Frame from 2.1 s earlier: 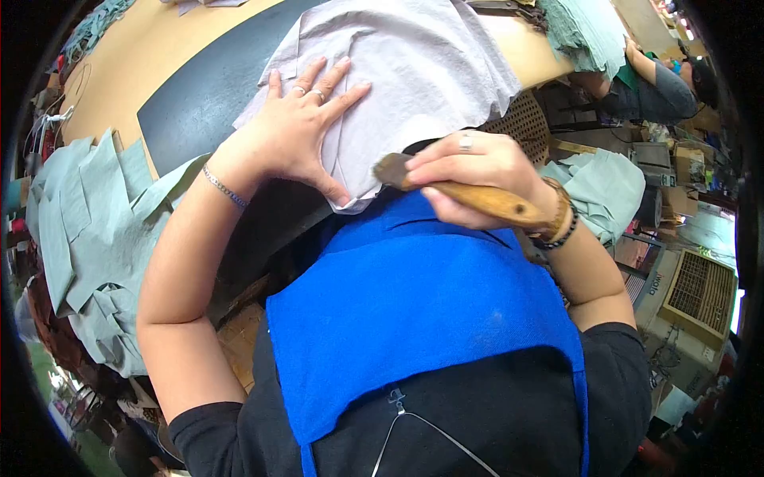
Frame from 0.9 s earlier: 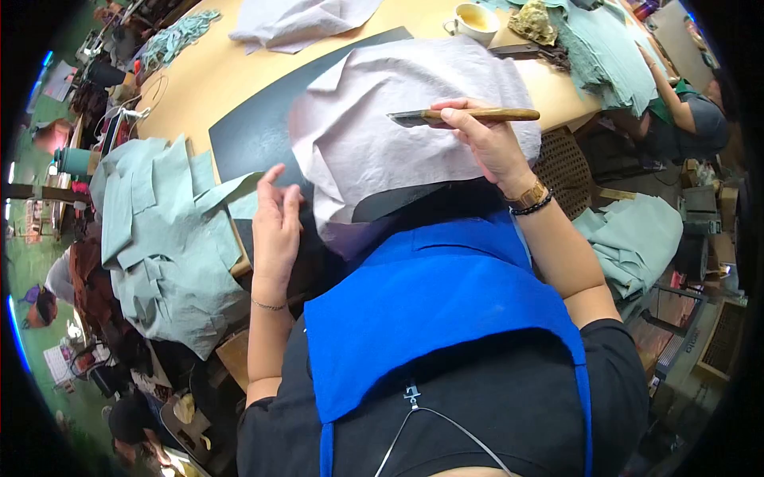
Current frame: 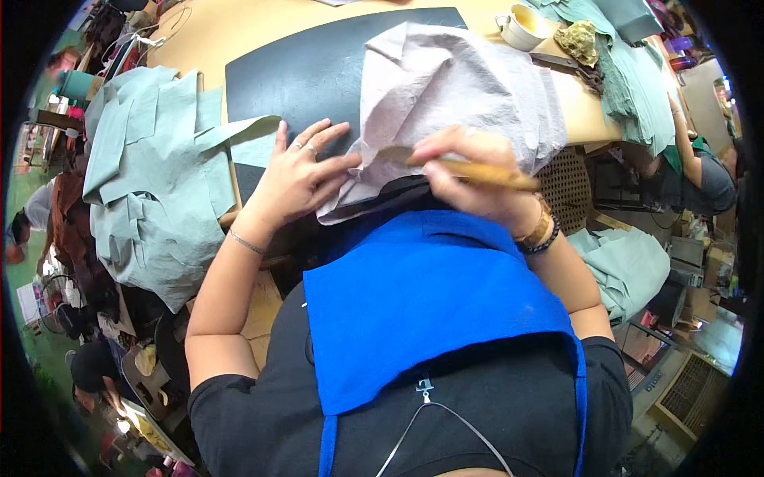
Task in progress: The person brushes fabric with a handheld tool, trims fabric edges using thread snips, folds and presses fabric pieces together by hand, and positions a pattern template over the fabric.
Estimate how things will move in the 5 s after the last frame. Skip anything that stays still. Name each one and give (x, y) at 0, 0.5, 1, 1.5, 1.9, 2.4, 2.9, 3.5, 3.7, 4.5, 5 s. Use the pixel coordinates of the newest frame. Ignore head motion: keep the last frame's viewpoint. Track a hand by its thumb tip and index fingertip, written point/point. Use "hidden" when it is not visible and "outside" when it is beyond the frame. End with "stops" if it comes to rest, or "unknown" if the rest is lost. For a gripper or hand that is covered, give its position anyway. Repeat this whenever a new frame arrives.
lilac fabric piece: (448, 107) (455, 127) (440, 131) (419, 140) (421, 128) outside outside stops
wooden-handled brush: (460, 168) (418, 202) (392, 215) (411, 230) (601, 130) (628, 91) (610, 36) (574, 9) (597, 22) (553, 33) (527, 18)
yellowish glue-crusted lid: (578, 42) (578, 42) (578, 42) (578, 42) (578, 42) (578, 42) (578, 37) (534, 8) (541, 9) (553, 14) outside
left hand: (341, 178)/(352, 161) (323, 171)/(353, 168) (338, 200)/(344, 146) (335, 199)/(341, 141) (357, 72)/(375, 46) outside (322, 75)/(307, 48) (412, 52)/(406, 21) (479, 26)/(470, 8) (507, 26)/(511, 39) (493, 10)/(499, 28)
right hand: (431, 168)/(425, 155) (403, 198)/(393, 187) (385, 213)/(375, 203) (404, 230)/(395, 218) (584, 129)/(574, 111) (626, 78)/(615, 70) (578, 33)/(596, 28) (541, 13)/(563, 0) (568, 17)/(585, 10) (549, 53)/(532, 25) (567, 56)/(586, 29)

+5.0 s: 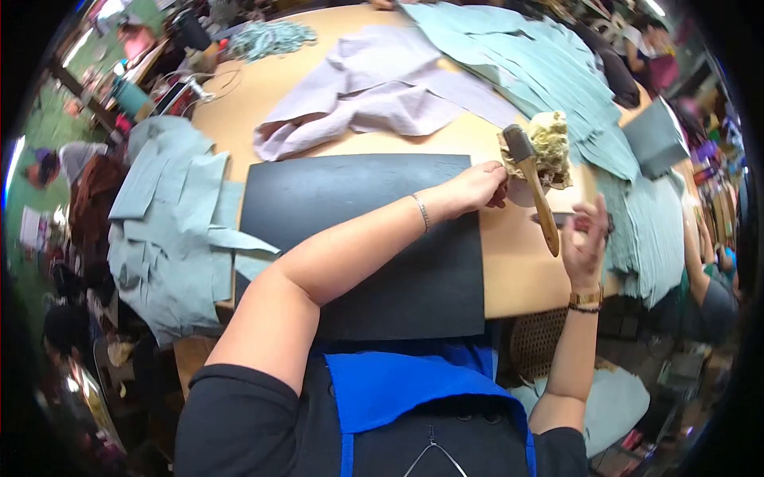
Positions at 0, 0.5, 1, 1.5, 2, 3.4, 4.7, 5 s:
wooden-handled brush: (532, 185) (305, 76) (227, 70) (221, 67) stops
white glue cup: (525, 188) (307, 79) (226, 82) (216, 84) stops
yellowish glue-crusted lid: (546, 149) (312, 39) (218, 55) (205, 59) stops
left hand: (504, 167)/(506, 186) (281, 68)/(291, 80) (216, 82)/(223, 86) (222, 82)/(224, 82) unknown
right hand: (570, 221)/(596, 194) (423, 290)/(430, 255) (421, 289)/(429, 255) (419, 288)/(429, 255) (421, 285)/(427, 257) (603, 259)/(616, 245) (606, 342)/(610, 333) (481, 280)/(484, 265)

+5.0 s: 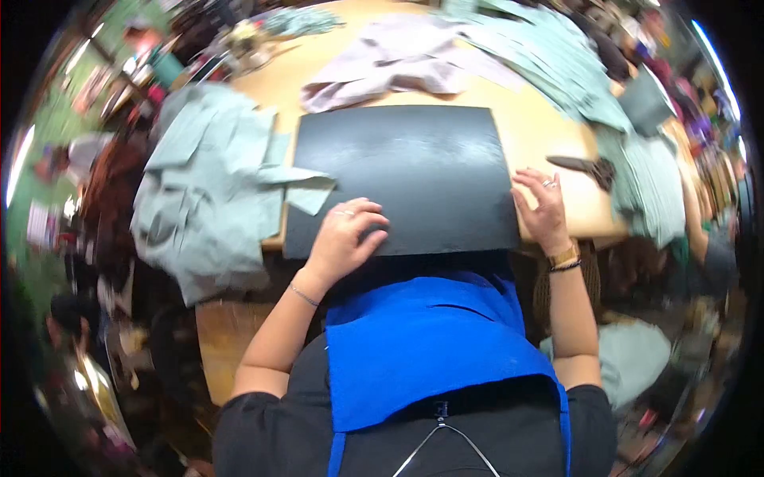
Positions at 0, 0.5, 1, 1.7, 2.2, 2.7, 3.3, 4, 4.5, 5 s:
pile of mint green fabric pieces: (209, 185) (209, 185) (216, 206) (208, 194) (208, 194) (208, 194) (208, 194) (212, 207) (196, 204) (201, 210)
left hand: (381, 234)/(381, 222) (292, 286)/(291, 282) (216, 274)/(200, 268) (206, 263)/(199, 252) (187, 258)/(182, 249) (179, 251)/(176, 241) (188, 241)/(185, 232) (164, 237)/(163, 229) (180, 240)/(173, 217) (181, 250)/(176, 234)
right hand: (515, 193)/(516, 180) (460, 198)/(459, 178) (462, 197)/(459, 176) (462, 199)/(464, 179) (463, 200)/(466, 180) (463, 201)/(464, 180) (462, 199)/(463, 178) (311, 275)/(294, 259) (211, 246)/(203, 245) (195, 262)/(190, 256)

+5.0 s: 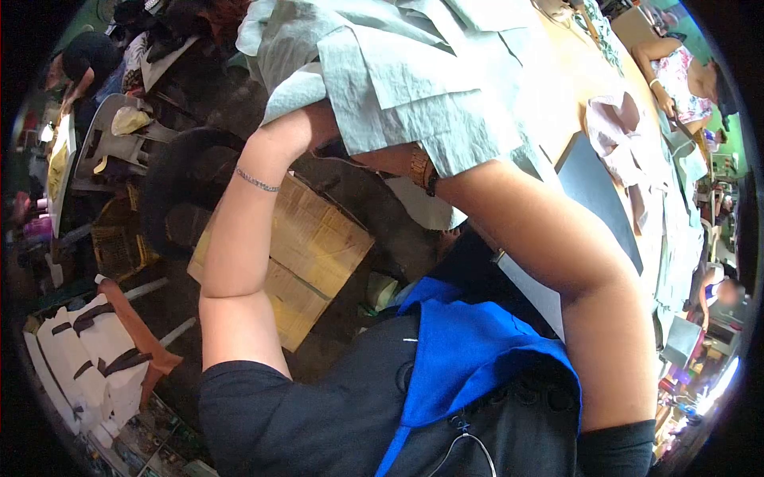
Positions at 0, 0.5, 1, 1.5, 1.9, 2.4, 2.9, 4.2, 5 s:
lilac fabric piece: (618, 149) (618, 149) (618, 149) (618, 149) (618, 149) (618, 149) (618, 149) (618, 268) (621, 242)
black thread snips: hidden hidden hidden hidden hidden hidden (637, 287) (621, 337) (652, 270)
pile of mint green fabric pieces: (400, 78) (393, 79) (393, 82) (418, 74) (424, 54) (447, 62) (420, 65) (461, 66) (461, 66)
left hand: (354, 110)/(356, 77) (359, 111)/(358, 70) (364, 103)/(360, 76) (375, 141)/(373, 95) (322, 126)/(317, 88) (332, 148)/(333, 108) (327, 133)/(329, 98) (566, 368)/(579, 347) (618, 264)/(634, 225)
right hand: (349, 138)/(344, 121) (351, 138)/(346, 119) (356, 135)/(352, 115) (443, 198)/(436, 171) (385, 192)/(381, 174) (414, 192)/(405, 175) (642, 304)/(638, 293) (618, 335)/(616, 329) (650, 268)/(653, 263)

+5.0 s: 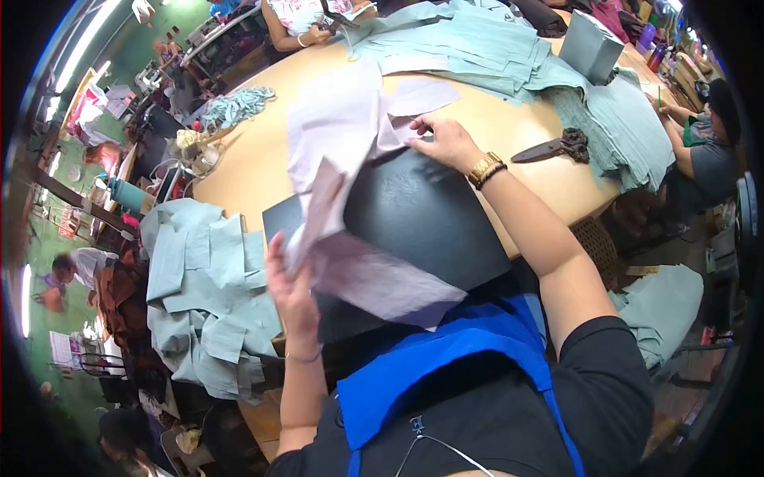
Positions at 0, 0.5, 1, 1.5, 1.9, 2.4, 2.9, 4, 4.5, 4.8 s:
lilac fabric piece: (340, 209) (324, 198) (325, 190) (353, 186) (358, 190) (374, 190) (357, 205) (374, 179) (378, 180) (374, 187)
black thread snips: (420, 135) (384, 115) (391, 139) (516, 184) (534, 188) (509, 147) (493, 113) (405, 257) (379, 255) (374, 248)
left hand: (306, 261)/(278, 233) (279, 287)/(273, 269) (279, 221)/(259, 206) (320, 224)/(302, 204) (280, 234)/(268, 216) (268, 269)/(272, 262) (296, 287)/(297, 278) (309, 231)/(319, 223) (334, 237)/(324, 218) (335, 237)/(330, 223)
right hand: (410, 142)/(416, 130) (386, 125)/(387, 112) (381, 153)/(377, 136) (509, 188)/(513, 178) (508, 197)/(518, 188) (506, 156)/(501, 142) (485, 124)/(489, 112) (395, 261)/(396, 265) (372, 244)/(364, 265) (368, 237)/(361, 259)

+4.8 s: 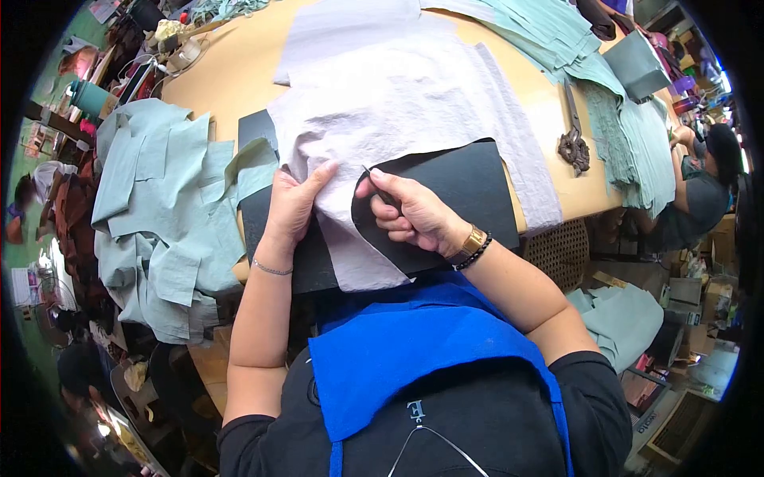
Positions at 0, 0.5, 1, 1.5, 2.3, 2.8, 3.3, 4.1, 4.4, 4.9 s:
lilac fabric piece: (388, 113) (384, 115) (387, 113) (382, 109) (405, 106) (408, 110) (407, 110) (400, 106) (332, 90) (316, 139)
black thread snips: (380, 187) (382, 191) (384, 191) (399, 198) (499, 191) (489, 184) (485, 185) (480, 180) (525, 127) (559, 121)
left hand: (333, 164)/(328, 145) (331, 163)/(327, 145) (331, 162)/(325, 141) (320, 167)/(313, 145) (398, 159)/(398, 152) (391, 159)/(390, 152) (391, 159)/(389, 151) (391, 166)/(393, 149) (302, 154)/(270, 131) (336, 131)/(307, 89)
right hand: (375, 172)/(360, 197) (379, 175)/(365, 201) (380, 171)/(367, 196) (393, 176)/(378, 203) (496, 174)/(475, 178) (485, 167)/(467, 172) (483, 170)/(462, 174) (478, 166)/(458, 171) (518, 125)/(507, 124) (401, 232)/(420, 201)

